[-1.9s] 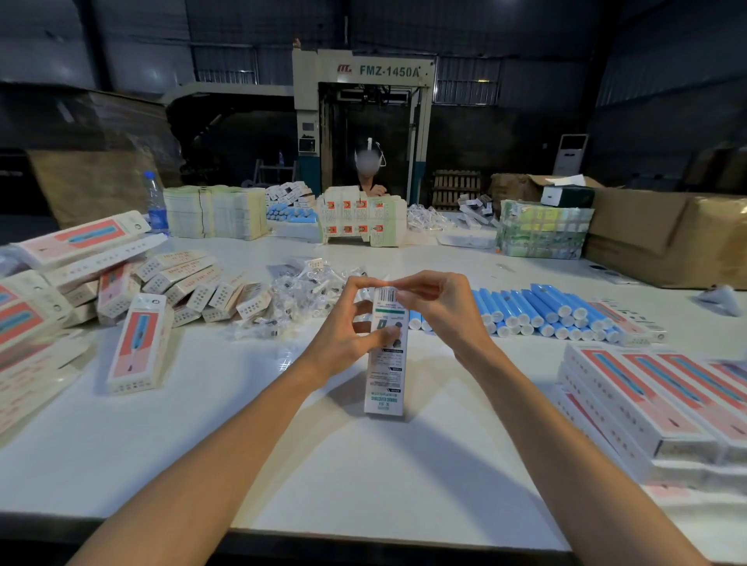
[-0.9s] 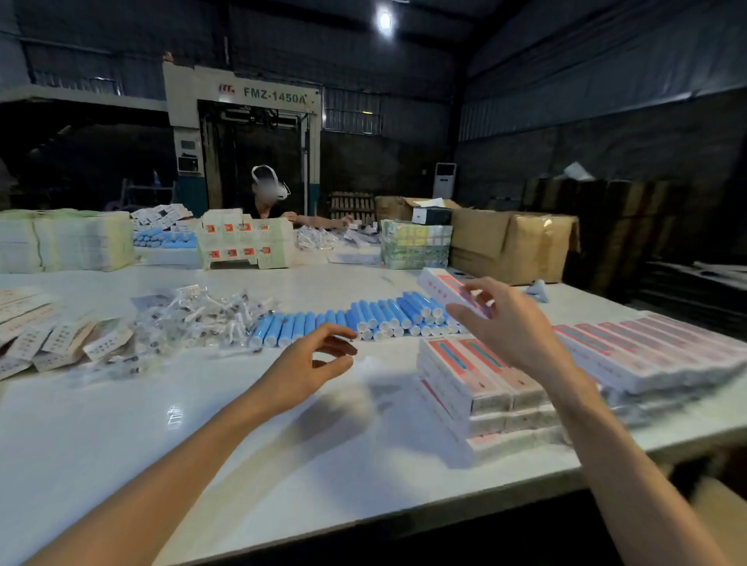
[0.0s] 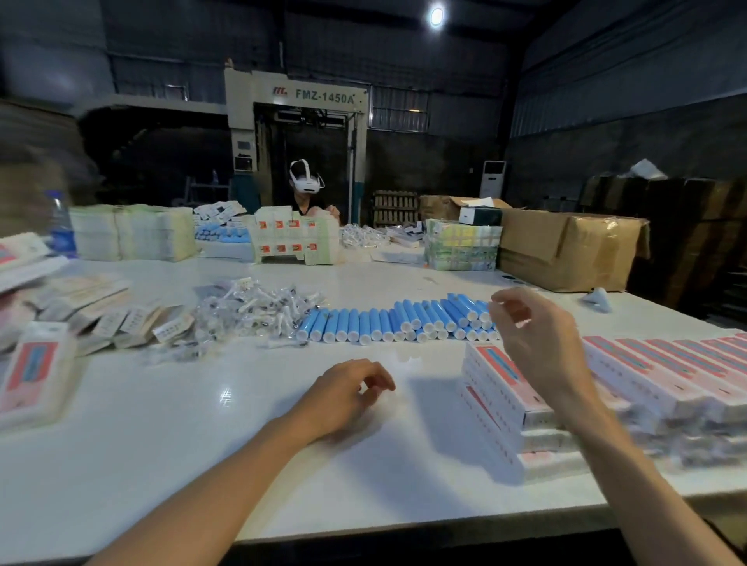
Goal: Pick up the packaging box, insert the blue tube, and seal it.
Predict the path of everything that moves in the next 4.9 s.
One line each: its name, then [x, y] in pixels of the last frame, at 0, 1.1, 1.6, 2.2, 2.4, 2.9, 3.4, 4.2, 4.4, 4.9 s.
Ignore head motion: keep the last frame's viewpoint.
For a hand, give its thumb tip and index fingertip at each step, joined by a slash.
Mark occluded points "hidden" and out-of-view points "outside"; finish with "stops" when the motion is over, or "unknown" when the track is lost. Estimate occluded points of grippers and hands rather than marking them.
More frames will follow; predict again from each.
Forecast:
white and pink packaging box: [173, 326] [168, 312] [236, 278] [302, 336] [301, 325] [298, 320] [293, 322] [289, 335] [283, 343] [281, 332]
blue tube: hidden hidden hidden hidden hidden [473, 310] [397, 253] [318, 270] hidden hidden
left hand: [375, 388]/[390, 389] [184, 320]/[172, 314] [248, 315]/[229, 295] [305, 324]/[313, 322] [309, 319]/[315, 318] [310, 318]/[314, 312] [307, 319]/[308, 313] [311, 324]/[311, 323] [301, 329]/[304, 337] [279, 366]/[284, 355]
right hand: [493, 305]/[492, 302] [324, 350]/[310, 343] [323, 350]/[310, 345] [426, 302]/[434, 295] [451, 307]/[455, 301] [450, 311]/[458, 301] [397, 268]/[406, 270] [311, 278]/[321, 267] [292, 273]/[288, 258] [218, 349]/[212, 350]

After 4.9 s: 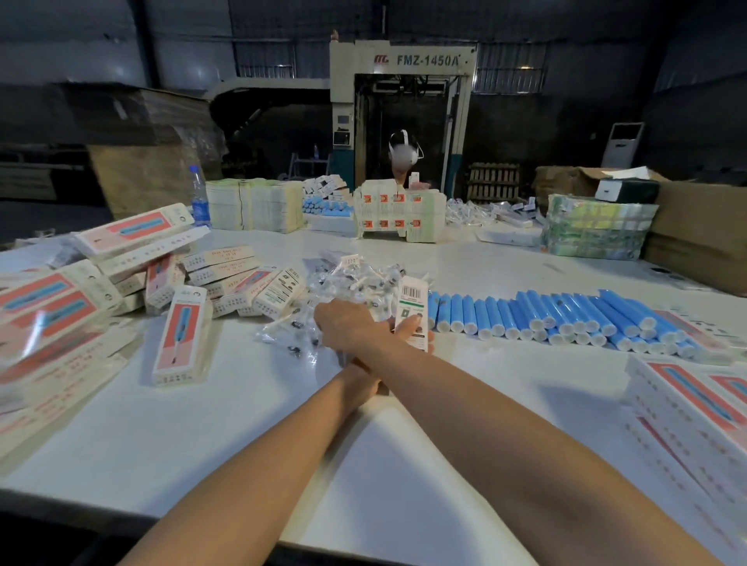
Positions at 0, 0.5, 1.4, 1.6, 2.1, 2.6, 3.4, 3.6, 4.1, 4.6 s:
white and pink packaging box: [410, 321] [413, 347] [430, 330] [428, 331] [429, 330] [429, 337] [439, 356] stops
brush head in clear wrapper: [324, 317] [369, 262] [448, 247] [442, 262] hidden hidden hidden hidden hidden hidden
left hand: [396, 354]/[402, 343] [419, 320]/[422, 325] [439, 323]/[437, 313] [438, 320]/[434, 313] [439, 317]/[415, 268] [442, 320]/[427, 269] [455, 336]/[450, 283] [455, 334]/[447, 279] [455, 338]/[448, 282] [453, 339]/[440, 273]
right hand: [335, 328]/[329, 328] [381, 267]/[377, 253] [454, 238]/[457, 216] [436, 258]/[432, 255] [444, 295]/[450, 262] [446, 293]/[442, 282] [483, 284]/[475, 280] [478, 273]/[467, 284] [471, 284]/[468, 287] [469, 284]/[462, 287]

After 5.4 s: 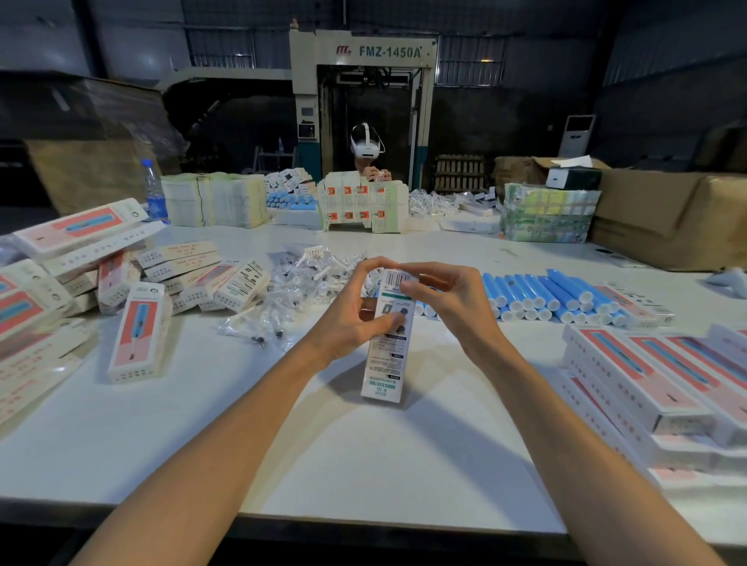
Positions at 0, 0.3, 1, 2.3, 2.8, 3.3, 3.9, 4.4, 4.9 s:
white and pink packaging box: [390, 336] [379, 351] [383, 355] [684, 326] outside [732, 348] stops
white and pink packaging box: [242, 285] [242, 285] [242, 285] [242, 285] [242, 285] [242, 285] [242, 285] [249, 266] [360, 288]
left hand: [403, 314]/[392, 265] [384, 278]/[385, 266] [384, 283]/[386, 281] [413, 346]/[429, 342] [409, 353]/[424, 359] [391, 341]/[408, 345] [293, 283]/[281, 270] [254, 283]/[225, 252] [381, 307]/[372, 297]
right hand: [404, 283]/[400, 268] [396, 289]/[392, 280] [398, 289]/[392, 289] [662, 322]/[666, 313] [726, 353]/[746, 344] [454, 269]/[441, 271] [389, 316]/[377, 309] [386, 315]/[373, 310] [406, 298]/[399, 292]

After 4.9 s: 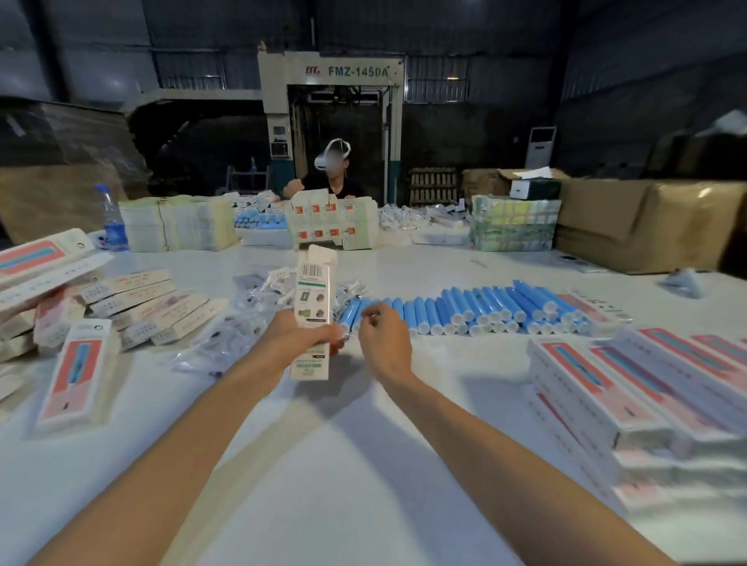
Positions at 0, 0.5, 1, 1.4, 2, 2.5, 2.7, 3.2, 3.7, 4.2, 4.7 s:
white and pink packaging box: [313, 317] [320, 330] [329, 328] [324, 331] [335, 346] [302, 322] [251, 302] [207, 297] [287, 313] [343, 349] [340, 351]
blue tube: hidden hidden [536, 299] [460, 233] [378, 251] hidden hidden hidden hidden hidden hidden
brush head in clear wrapper: hidden hidden hidden hidden hidden hidden hidden [242, 367] [380, 280] [370, 248] [351, 269]
left hand: [342, 333]/[334, 322] [325, 316]/[332, 314] [344, 322]/[345, 313] [339, 326]/[337, 313] [353, 332]/[350, 322] [320, 309]/[321, 304] [261, 285]/[264, 286] [210, 281]/[217, 278] [304, 306]/[299, 295] [362, 341]/[355, 321] [362, 338]/[355, 322]
right hand: [370, 320]/[363, 315] [505, 282]/[512, 286] [527, 300]/[530, 290] [461, 241]/[466, 238] [358, 249]/[376, 241] [367, 269]/[368, 268] [322, 326]/[308, 317] [248, 360]/[242, 352] [374, 298]/[373, 255] [366, 243]/[375, 216] [361, 262]/[354, 260]

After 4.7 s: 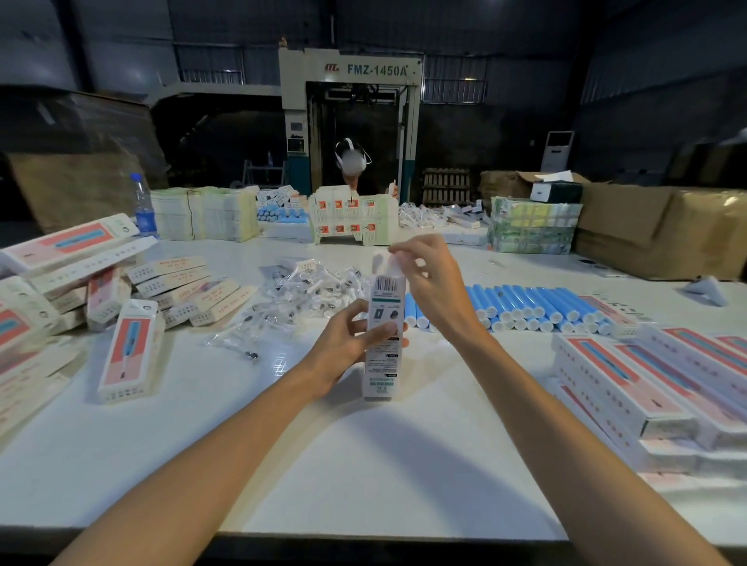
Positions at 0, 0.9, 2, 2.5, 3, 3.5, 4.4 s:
white and pink packaging box: [384, 333] [388, 335] [387, 344] [388, 345] [386, 345] [383, 345] [441, 326]
left hand: [397, 325]/[388, 310] [391, 325]/[377, 270] [395, 334]/[387, 281] [400, 332]/[378, 281] [397, 331]/[381, 275] [394, 330]/[380, 280] [415, 306]/[390, 263]
right hand: [400, 253]/[391, 251] [390, 298]/[394, 281] [406, 268]/[403, 279] [402, 282]/[402, 284] [402, 296]/[394, 279] [395, 295]/[391, 285] [421, 292]/[405, 290]

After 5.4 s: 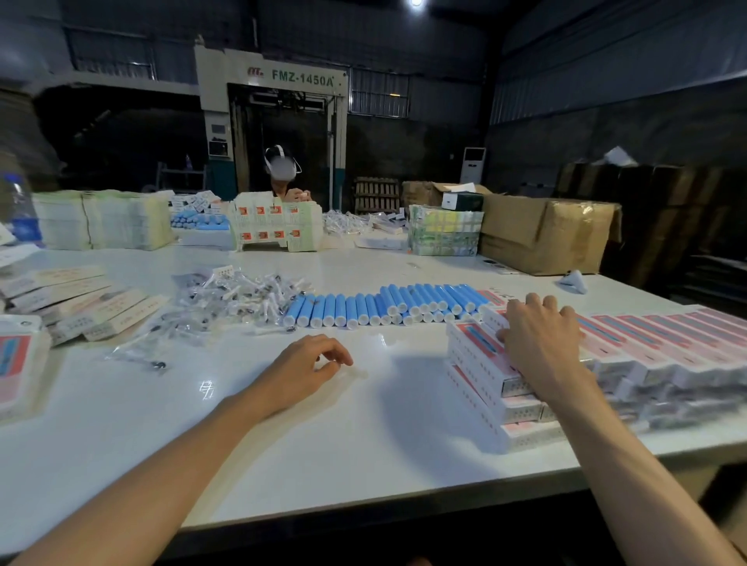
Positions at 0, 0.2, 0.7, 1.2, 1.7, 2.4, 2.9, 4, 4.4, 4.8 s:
white and pink packaging box: [531, 336] [489, 313] stops
white and pink packaging box: [99, 314] [99, 314] [99, 314] [109, 305] [206, 265] [302, 317] [304, 314] [297, 317] [293, 316] [231, 294]
blue tube: hidden hidden hidden hidden hidden [393, 297] [382, 299] [321, 245] hidden hidden
left hand: [336, 364]/[347, 365] [330, 365]/[344, 365] [246, 319]/[244, 306] [130, 302]/[102, 301] [204, 252]/[203, 266] [310, 317]/[311, 308] [316, 322]/[315, 311] [311, 316]/[306, 304] [306, 314]/[303, 304] [238, 285]/[232, 286]
right hand: [499, 326]/[515, 310] [444, 289]/[453, 288] [327, 333]/[319, 328] [313, 340]/[299, 337] [315, 338]/[302, 334] [379, 304]/[382, 295] [385, 308]/[389, 293] [309, 256]/[322, 219] [309, 262]/[308, 254] [291, 299]/[286, 286]

